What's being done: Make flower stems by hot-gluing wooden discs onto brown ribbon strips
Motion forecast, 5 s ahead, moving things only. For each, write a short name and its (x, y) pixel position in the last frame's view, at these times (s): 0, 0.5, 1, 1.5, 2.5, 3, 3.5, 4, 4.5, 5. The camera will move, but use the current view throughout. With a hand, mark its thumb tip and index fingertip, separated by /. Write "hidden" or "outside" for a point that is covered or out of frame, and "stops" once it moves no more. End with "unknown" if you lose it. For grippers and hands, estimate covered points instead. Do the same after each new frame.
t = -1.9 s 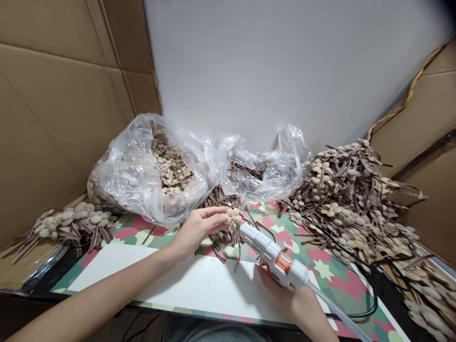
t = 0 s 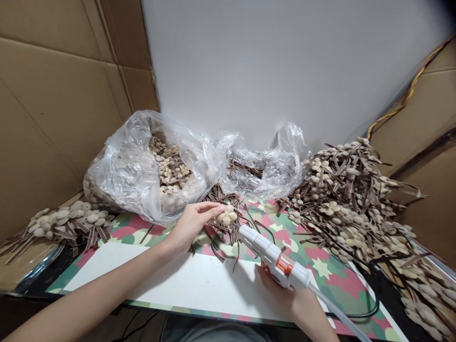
white hot glue gun: (275, 259) (273, 258) (275, 258) (299, 248) (291, 240) stops
beige disc flower: (227, 215) (229, 220) (227, 217) (223, 212) (217, 214) (246, 212) (255, 202) (253, 202) (257, 201) (260, 203)
brown ribbon strip: hidden hidden hidden hidden (239, 219) (254, 195) (260, 182) (256, 189) (258, 187) (260, 181)
left hand: (226, 208)/(229, 208) (228, 212)/(230, 213) (225, 210)/(228, 210) (221, 207)/(224, 205) (219, 206)/(221, 212) (250, 202)/(251, 206) (260, 195)/(260, 198) (257, 197)/(258, 203) (258, 188)/(261, 193) (264, 192)/(265, 195)
right hand: (264, 264)/(268, 275) (263, 265)/(268, 275) (266, 265)/(270, 271) (283, 256)/(283, 260) (243, 217)/(241, 221) (261, 192)/(257, 194) (265, 183)/(255, 181) (254, 189)/(250, 195) (259, 183)/(253, 184) (260, 176)/(258, 177)

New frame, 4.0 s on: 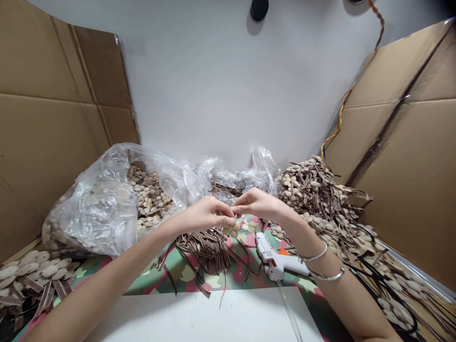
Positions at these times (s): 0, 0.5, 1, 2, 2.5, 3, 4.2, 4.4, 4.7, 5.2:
beige disc flower: (232, 226) (234, 225) (238, 226) (239, 234) (237, 242) (241, 245) (241, 226) (241, 223) (239, 219) (225, 192)
brown ribbon strip: (234, 213) (235, 211) (236, 205) (238, 205) (240, 207) (244, 205) (237, 203) (235, 200) (235, 202) (241, 217)
left hand: (234, 221)/(237, 226) (234, 213)/(238, 217) (240, 215)/(243, 218) (240, 225)/(243, 227) (239, 233)/(244, 234) (241, 239)/(250, 239) (243, 217)/(246, 223) (241, 214)/(244, 218) (239, 212)/(243, 214) (225, 186)/(228, 187)
right hand: (232, 213)/(230, 219) (235, 207)/(231, 208) (235, 201)/(235, 201) (239, 192)/(239, 198) (242, 188)/(243, 194) (248, 183)/(248, 190) (236, 198)/(233, 202) (237, 197)/(233, 197) (234, 199)/(231, 203) (239, 203)/(242, 213)

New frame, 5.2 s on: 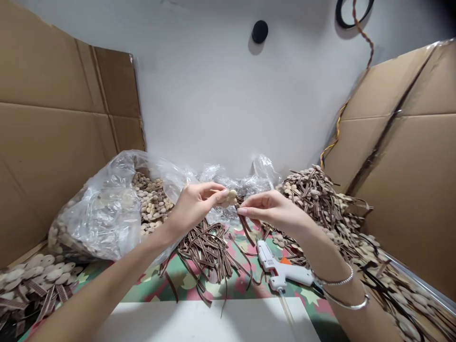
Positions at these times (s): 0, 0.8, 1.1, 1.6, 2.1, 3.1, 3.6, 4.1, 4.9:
beige disc flower: (228, 199) (234, 198) (235, 198) (237, 197) (239, 200) (235, 196) (239, 202) (236, 196) (236, 194)
brown ribbon strip: (244, 223) (240, 223) (241, 223) (242, 220) (245, 224) (245, 218) (246, 225) (241, 214) (233, 213)
left hand: (229, 193)/(232, 194) (234, 202)/(237, 197) (235, 204)/(236, 194) (235, 204)/(237, 195) (236, 206)/(239, 198) (231, 195)/(232, 188) (236, 207)/(240, 197) (231, 192)/(236, 203) (235, 205)/(238, 201)
right hand: (242, 210)/(245, 220) (237, 208)/(245, 220) (239, 207)/(247, 221) (244, 210)/(254, 225) (247, 211)/(252, 223) (239, 210)/(240, 214) (247, 201)/(246, 208) (240, 200)/(239, 202) (244, 196)/(242, 200)

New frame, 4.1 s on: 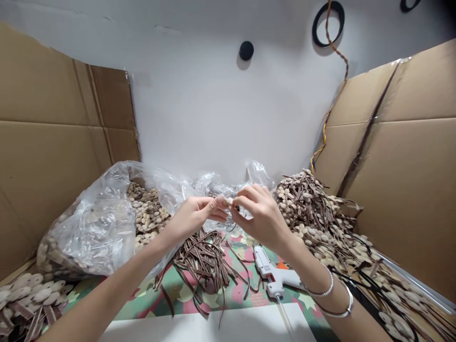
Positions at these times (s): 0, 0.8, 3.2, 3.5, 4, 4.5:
white hot glue gun: (274, 275) (274, 275) (274, 275) (274, 275) (281, 272) (275, 256)
beige disc flower: hidden hidden hidden hidden (155, 221) (199, 253)
left hand: (224, 200)/(229, 211) (228, 212)/(232, 208) (154, 212)/(147, 218) (156, 207)/(153, 207) (156, 213)/(158, 215) (202, 243)/(202, 253)
right hand: (233, 207)/(233, 209) (236, 203)/(235, 207) (331, 220)/(323, 213) (317, 267)/(300, 248) (301, 277)/(282, 264) unknown

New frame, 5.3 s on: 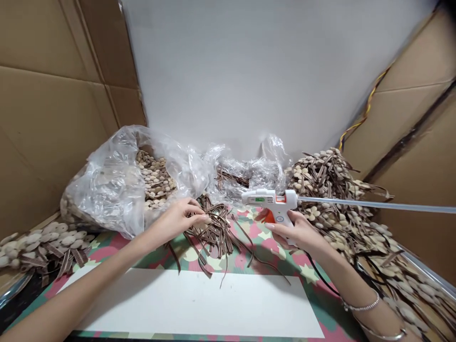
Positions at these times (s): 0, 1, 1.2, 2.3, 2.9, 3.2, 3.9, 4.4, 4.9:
white hot glue gun: (276, 206) (257, 229) (257, 230) (263, 230) (261, 231) (260, 231) (264, 229) (268, 240) (270, 238)
beige disc flower: (200, 221) (211, 223) (210, 223) (212, 222) (212, 222) (211, 221) (210, 218) (210, 213) (204, 202)
left hand: (210, 217)/(210, 221) (213, 214)/(214, 222) (213, 215)/(214, 223) (212, 213)/(213, 220) (213, 213)/(213, 221) (213, 212)/(213, 219) (210, 210)/(213, 216) (208, 212)/(209, 208) (201, 203)/(202, 204)
right hand: (268, 223)/(269, 224) (251, 250)/(254, 251) (252, 252)/(256, 253) (254, 252)/(259, 253) (254, 252)/(259, 253) (255, 253)/(262, 254) (264, 242)/(269, 243) (291, 237)/(273, 231) (254, 249)/(248, 242)

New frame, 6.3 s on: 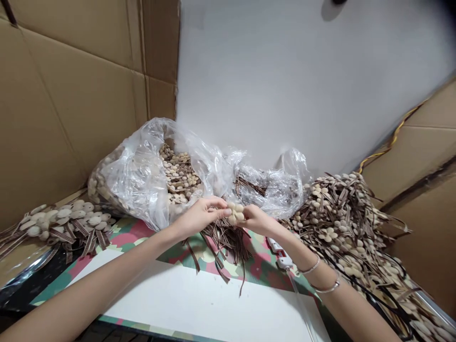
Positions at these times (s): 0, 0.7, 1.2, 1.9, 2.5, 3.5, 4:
beige disc flower: (236, 214) (246, 241) (285, 219) (306, 221) (305, 227) (305, 215) (298, 202)
brown ribbon strip: hidden (239, 226) (278, 214) (287, 223) (288, 211) (286, 214) (291, 191)
left hand: (231, 211)/(230, 217) (241, 236)/(241, 242) (282, 217)/(279, 219) (304, 217)/(296, 222) (304, 224)/(295, 229) (303, 212)/(293, 218) (297, 200)/(291, 206)
right hand: (233, 223)/(236, 227) (245, 226)/(239, 224) (280, 197)/(277, 200) (293, 195)/(288, 197) (293, 195)/(291, 195) (293, 193)/(283, 189) (298, 184)/(290, 186)

